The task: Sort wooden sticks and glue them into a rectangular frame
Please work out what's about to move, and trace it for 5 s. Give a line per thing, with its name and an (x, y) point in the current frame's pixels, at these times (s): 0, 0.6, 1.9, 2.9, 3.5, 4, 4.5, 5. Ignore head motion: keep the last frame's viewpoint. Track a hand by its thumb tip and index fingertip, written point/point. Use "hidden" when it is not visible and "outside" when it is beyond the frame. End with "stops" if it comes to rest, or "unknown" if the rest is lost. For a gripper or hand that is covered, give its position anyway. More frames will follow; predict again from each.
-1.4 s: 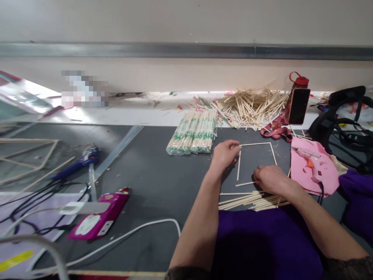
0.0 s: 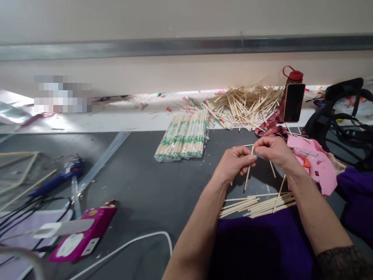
short wooden stick: (249, 167) (249, 170) (250, 170) (244, 160) (250, 169) (251, 170) (253, 169) (240, 146)
left hand: (258, 157)/(252, 159) (258, 155)/(255, 160) (261, 155)/(256, 161) (245, 143)/(246, 145) (261, 155)/(257, 157) (260, 156)/(257, 160) (262, 155)/(258, 160) (239, 143)/(238, 143)
right hand: (256, 151)/(254, 152) (255, 148)/(252, 148) (256, 148)/(255, 149) (281, 139)/(278, 140) (254, 147)/(255, 149) (257, 149)/(255, 151) (257, 149)/(254, 149) (253, 156)/(252, 156)

